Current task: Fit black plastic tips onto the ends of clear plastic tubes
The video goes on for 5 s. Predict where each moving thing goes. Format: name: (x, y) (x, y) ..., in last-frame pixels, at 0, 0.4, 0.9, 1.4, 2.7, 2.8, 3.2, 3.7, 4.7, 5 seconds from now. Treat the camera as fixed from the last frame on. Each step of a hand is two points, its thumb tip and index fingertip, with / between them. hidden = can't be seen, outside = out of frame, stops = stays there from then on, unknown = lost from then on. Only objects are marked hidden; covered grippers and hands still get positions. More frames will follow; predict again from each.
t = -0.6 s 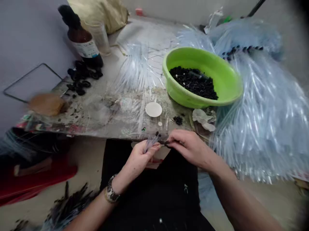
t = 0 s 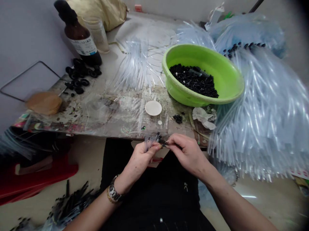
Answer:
small black plastic tip: (164, 144) (164, 144) (165, 145) (166, 146) (168, 149) (167, 149) (168, 147) (171, 139) hidden hidden
small black plastic tip: hidden hidden hidden hidden hidden hidden hidden hidden (181, 120) (183, 110)
left hand: (160, 147)/(161, 150) (159, 146)/(160, 150) (160, 147)/(162, 151) (164, 148)/(163, 153) (166, 148)/(163, 154) (166, 149)/(165, 154) (165, 148)/(165, 152) (167, 154)/(168, 157) (162, 145)/(163, 149) (161, 144)/(162, 149)
right hand: (170, 145)/(170, 150) (168, 144)/(170, 145) (169, 146)/(170, 151) (169, 148)/(170, 153) (170, 149)/(170, 155) (170, 150)/(170, 156) (172, 146)/(175, 153) (175, 143)/(173, 141) (185, 124)/(181, 123) (186, 112)/(181, 109)

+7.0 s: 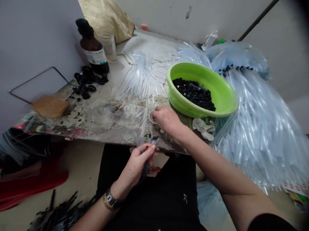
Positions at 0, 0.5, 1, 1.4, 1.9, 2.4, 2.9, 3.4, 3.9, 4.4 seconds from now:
bundle of clear plastic tubes: (145, 146) (145, 146) (146, 146) (148, 147) (149, 147) (149, 148) (150, 149) (151, 150) stops
small black plastic tip: (160, 114) (158, 113) (163, 131) (167, 137) (167, 139) (167, 143) (168, 147) (168, 150) stops
left hand: (156, 147)/(158, 151) (154, 147)/(157, 151) (154, 148)/(156, 152) (156, 149)/(158, 153) (158, 149)/(159, 154) (157, 149)/(159, 154) (160, 151)/(159, 159) (163, 153)/(160, 161) (164, 155)/(162, 161) (163, 154)/(164, 158)
right hand: (156, 117)/(156, 119) (159, 112)/(158, 115) (166, 132)/(165, 134) (168, 139)/(168, 142) (169, 140)/(169, 144) (170, 145)/(170, 148) (172, 146)/(171, 150) (172, 150)/(174, 155) stops

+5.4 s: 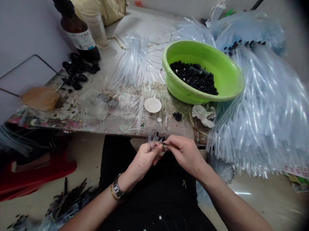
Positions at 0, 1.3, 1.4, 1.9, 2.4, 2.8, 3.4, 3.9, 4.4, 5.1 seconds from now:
bundle of clear plastic tubes: (152, 144) (151, 144) (151, 144) (152, 144) (147, 140) (145, 137) stops
small black plastic tip: (164, 144) (164, 134) (165, 132) hidden hidden hidden hidden hidden hidden hidden
left hand: (163, 146)/(161, 154) (160, 153)/(164, 155) (160, 153)/(164, 153) (163, 151)/(164, 152) (157, 141)/(157, 148) (155, 138)/(155, 144) stops
right hand: (167, 145)/(167, 151) (167, 137)/(166, 137) (169, 135)/(166, 133) (159, 141)/(158, 146) (163, 137)/(162, 140) (181, 120)/(178, 119) (180, 118)/(179, 119) (178, 120)/(173, 119) stops

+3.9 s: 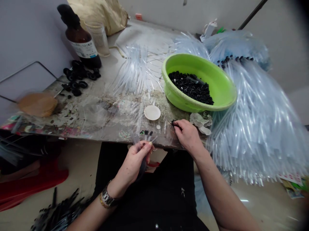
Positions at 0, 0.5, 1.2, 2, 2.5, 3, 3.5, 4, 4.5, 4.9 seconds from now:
small black plastic tip: hidden hidden hidden (174, 125) (175, 123) (171, 117) (159, 109) (152, 111) (153, 110) (153, 108)
right hand: (177, 127)/(173, 126) (178, 128)/(172, 125) (177, 128)/(174, 127) (179, 129)/(175, 128) (181, 127)/(175, 123) (174, 117)/(174, 119) (161, 112)/(160, 112) (154, 111)/(153, 113) (153, 114)/(152, 116) (156, 107)/(154, 111)

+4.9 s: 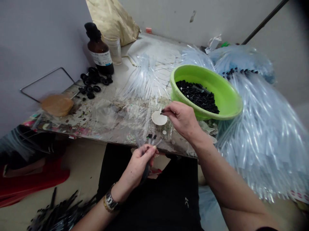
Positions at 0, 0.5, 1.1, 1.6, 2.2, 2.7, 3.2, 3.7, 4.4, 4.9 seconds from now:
bundle of clear plastic tubes: (147, 147) (147, 147) (149, 147) (149, 147) (149, 148) (151, 149) (152, 150) (153, 152) (154, 150) (156, 153)
small black plastic tip: (162, 113) (165, 133) (167, 137) (167, 141) (167, 147) (168, 149) (169, 149) (168, 153) (170, 153) (171, 156)
left hand: (155, 148)/(156, 154) (154, 147)/(156, 153) (157, 149)/(158, 155) (157, 148)/(159, 153) (158, 149)/(159, 155) (160, 151)/(161, 155) (162, 151)/(163, 155) (163, 152)/(163, 158) (163, 152)/(163, 156) (167, 156)/(166, 162)
right hand: (164, 112)/(163, 116) (167, 133)/(168, 136) (169, 138)/(169, 141) (170, 141)/(171, 146) (170, 146)/(172, 151) (171, 147)/(173, 152) (172, 149)/(173, 151) (171, 153)/(172, 158) (174, 158)/(170, 151) (171, 161)/(173, 159)

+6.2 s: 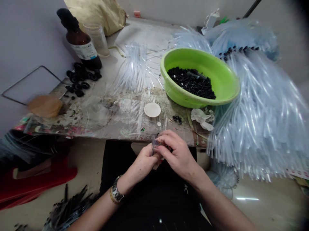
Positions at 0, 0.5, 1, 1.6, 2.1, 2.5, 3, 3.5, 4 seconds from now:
bundle of clear plastic tubes: (154, 146) (151, 142) (148, 142) (147, 141) (143, 141) stops
small black plastic tip: hidden hidden hidden (180, 121) (163, 112) (155, 109) (153, 106) (151, 103) (156, 122)
left hand: (166, 153)/(165, 154) (161, 147)/(162, 151) (157, 144)/(158, 148) (155, 144)/(157, 147) (152, 142)/(155, 146) stops
right hand: (158, 146)/(155, 147) (164, 142)/(162, 144) (185, 123)/(182, 123) (182, 124)/(180, 124) (165, 115)/(163, 115) (158, 110)/(156, 112) (152, 110)/(152, 112) (153, 102)/(152, 107) (158, 124)/(159, 127)

